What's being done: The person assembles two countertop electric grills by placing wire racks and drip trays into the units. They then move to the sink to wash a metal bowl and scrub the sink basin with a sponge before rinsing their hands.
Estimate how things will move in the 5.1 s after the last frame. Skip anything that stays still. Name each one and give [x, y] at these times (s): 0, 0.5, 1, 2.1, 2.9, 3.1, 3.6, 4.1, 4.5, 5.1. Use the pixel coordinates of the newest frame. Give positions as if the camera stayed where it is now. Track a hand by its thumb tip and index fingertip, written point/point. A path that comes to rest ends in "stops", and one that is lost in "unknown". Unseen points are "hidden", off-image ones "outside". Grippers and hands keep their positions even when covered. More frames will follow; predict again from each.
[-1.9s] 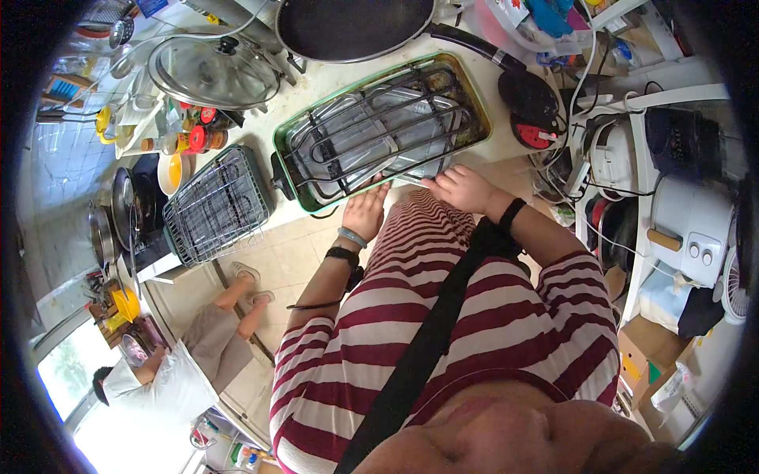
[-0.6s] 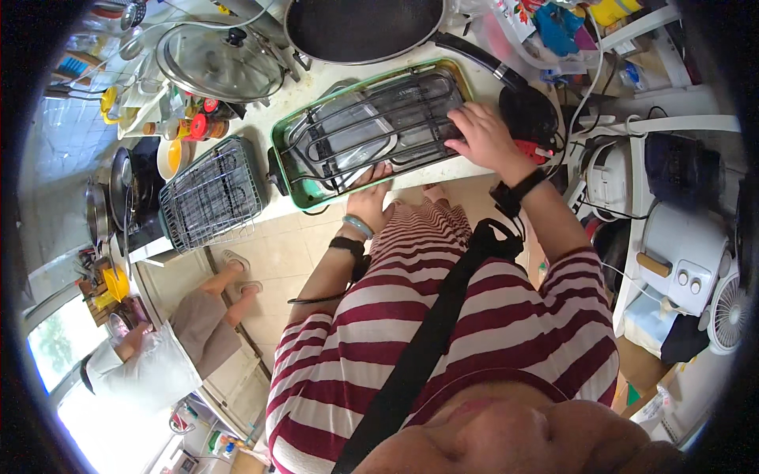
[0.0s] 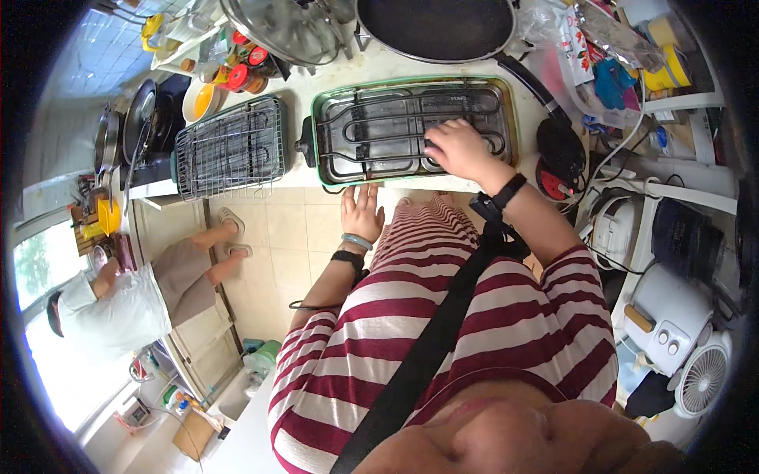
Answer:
light green electric grill: [413, 130] [413, 130] [419, 135] [431, 130] [426, 138] [418, 144] [381, 149] [392, 133] [413, 115] [404, 120]
left hand: [380, 209]/[374, 184] [365, 208]/[366, 188] [352, 186]/[312, 147] [334, 130]/[308, 107] [346, 167]/[330, 157] [317, 167]/[311, 162] [351, 177]/[360, 179] [363, 157]/[381, 162] [378, 140]/[397, 144] [370, 146]/[393, 149]
right hand: [428, 152]/[433, 142] [459, 148]/[454, 129] [464, 151]/[459, 148] [509, 144]/[509, 139] [412, 177]/[413, 170] [415, 190]/[415, 175] [426, 159]/[426, 163] [508, 170]/[506, 159] [477, 170]/[477, 163] [539, 193]/[534, 184]

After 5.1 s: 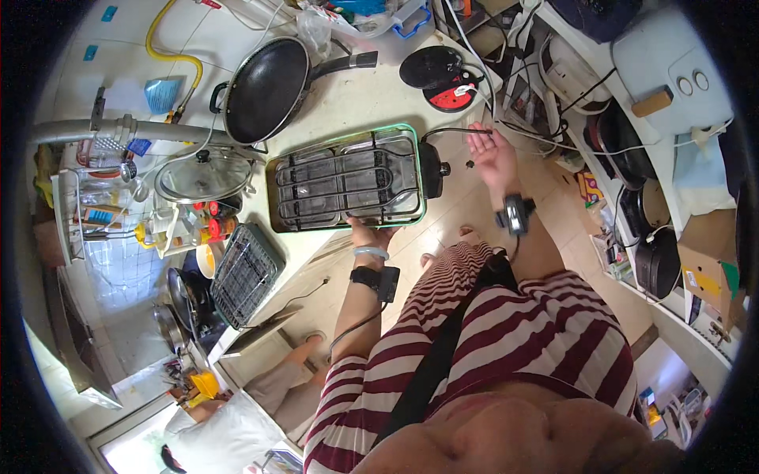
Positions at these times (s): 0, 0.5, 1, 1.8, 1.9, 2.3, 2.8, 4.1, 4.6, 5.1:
silver wire rack: [248, 276] [248, 276] [248, 276] [248, 276] [248, 276] [248, 276] [269, 272] [322, 212] [345, 199] [364, 191]
dark wire rack: hidden hidden hidden hidden hidden hidden hidden [272, 274] [268, 273] [258, 281]
left hand: [345, 217]/[367, 205] [354, 200]/[374, 184] [362, 184]/[381, 167] [333, 307]/[341, 305] [325, 320]/[332, 316] [286, 331]/[290, 328] [281, 303]/[283, 299] [279, 304]/[269, 302] [281, 314]/[267, 299] [272, 319]/[258, 297]
right hand: [497, 132]/[488, 131] [524, 93]/[500, 83] [420, 34]/[404, 36] [497, 124]/[476, 121] [487, 140]/[466, 136] [321, 256]/[322, 254] [311, 253]/[314, 254] [403, 190]/[391, 181] [434, 186]/[420, 172] [458, 187]/[446, 172]

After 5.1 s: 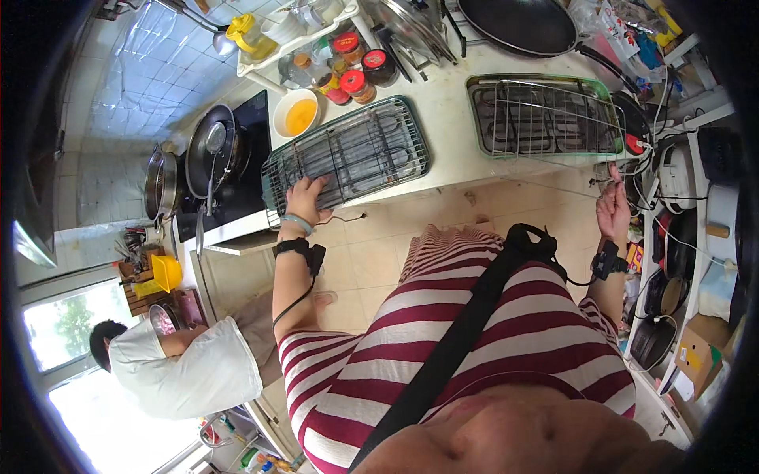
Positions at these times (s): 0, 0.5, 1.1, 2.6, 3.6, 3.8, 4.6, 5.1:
dark teal electric grill: [344, 160] [344, 160] [344, 160] [344, 160] [344, 160] [355, 170] [345, 211] [353, 225]
silver wire rack: [562, 140] [572, 145] [680, 225] [579, 110] [512, 131] stops
dark wire rack: [344, 159] [363, 150] [522, 103] [530, 112] [530, 121] stops
left hand: [327, 215]/[328, 179] [348, 195]/[361, 172] [523, 145]/[535, 122] [480, 131]/[458, 97] [343, 219]/[331, 208] [296, 207]/[276, 209] [302, 268]/[287, 266] [338, 300]/[326, 306]
right hand: [621, 187]/[613, 171] [628, 196]/[620, 179] [671, 276]/[671, 260] [630, 164]/[618, 153] [505, 156]/[504, 138] [454, 158]/[459, 136] [426, 170]/[422, 162] [388, 233]/[404, 221]

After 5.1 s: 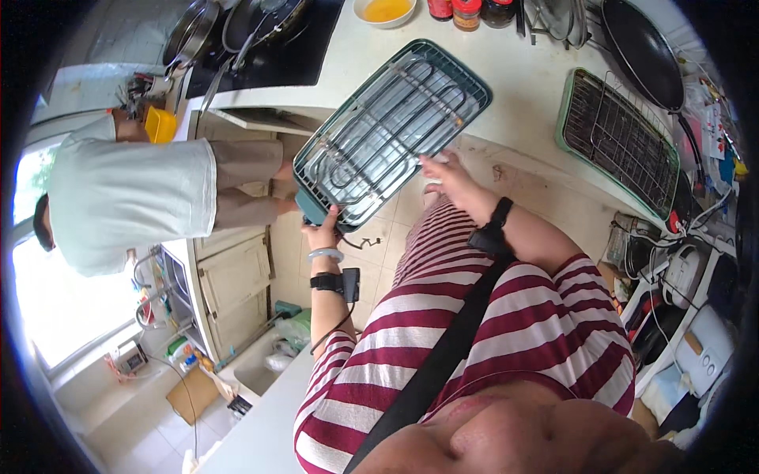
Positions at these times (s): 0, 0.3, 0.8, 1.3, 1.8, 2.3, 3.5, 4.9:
dark teal electric grill: [391, 134] [403, 134] [402, 147] [397, 133] [416, 95] [431, 78] [427, 76] [435, 63]
left hand: [334, 208]/[315, 211] [363, 228]/[348, 228] [349, 194]/[364, 187] [371, 177]/[390, 171] [407, 139]/[428, 132] [451, 118]/[471, 124] [392, 114]/[393, 117] [414, 89]/[409, 83]
right hand: [423, 159]/[437, 157] [423, 159]/[429, 152] [439, 138]/[436, 126] [500, 142]/[483, 142] [530, 163]/[517, 160] [534, 148]/[530, 136] [512, 140]/[511, 143] [470, 91]/[476, 88]

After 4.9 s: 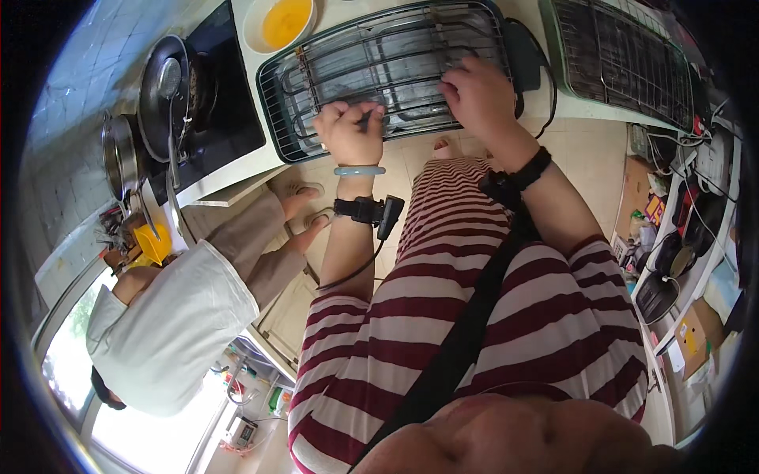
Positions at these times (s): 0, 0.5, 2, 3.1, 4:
left hand: [381, 113]/[371, 109] [380, 110]/[367, 101] [383, 252]/[358, 246] [394, 427]/[381, 413] [397, 432]/[391, 424]
right hand: [446, 86]/[450, 80] [454, 82]/[459, 79] [592, 132]/[586, 137] [455, 415]/[413, 391] [333, 400]/[347, 394]

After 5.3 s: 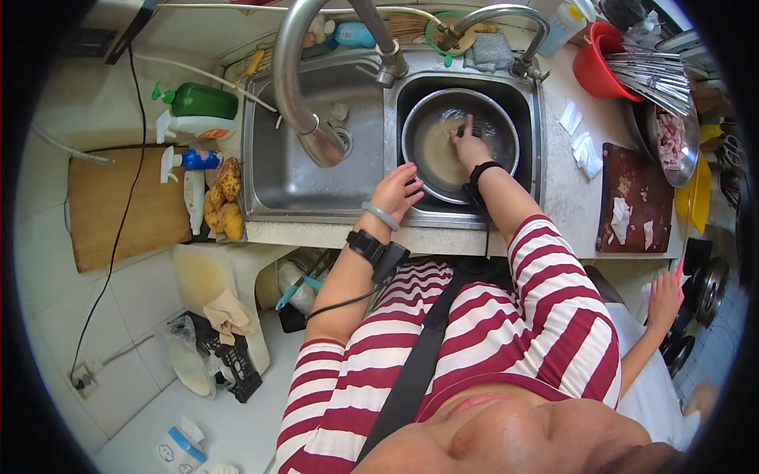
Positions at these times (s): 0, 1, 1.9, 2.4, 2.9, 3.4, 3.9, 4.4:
steel wool scrubber: [464, 130] [448, 125] [448, 125] [441, 139] [435, 151] [412, 167] [415, 155] [406, 147]
left hand: [411, 168]/[414, 167] [409, 158]/[409, 164] [409, 161]/[412, 167] [409, 160]/[412, 166] [403, 165]/[407, 169] [402, 166]/[406, 169] [399, 173]/[405, 174] [383, 163]/[387, 158]
right hand: [460, 150]/[455, 126] [456, 189]/[464, 187] [441, 196]/[449, 201] [425, 132]/[433, 116] [445, 148]/[458, 124] [433, 179]/[428, 162] [436, 167]/[431, 156] [429, 157]/[423, 139]

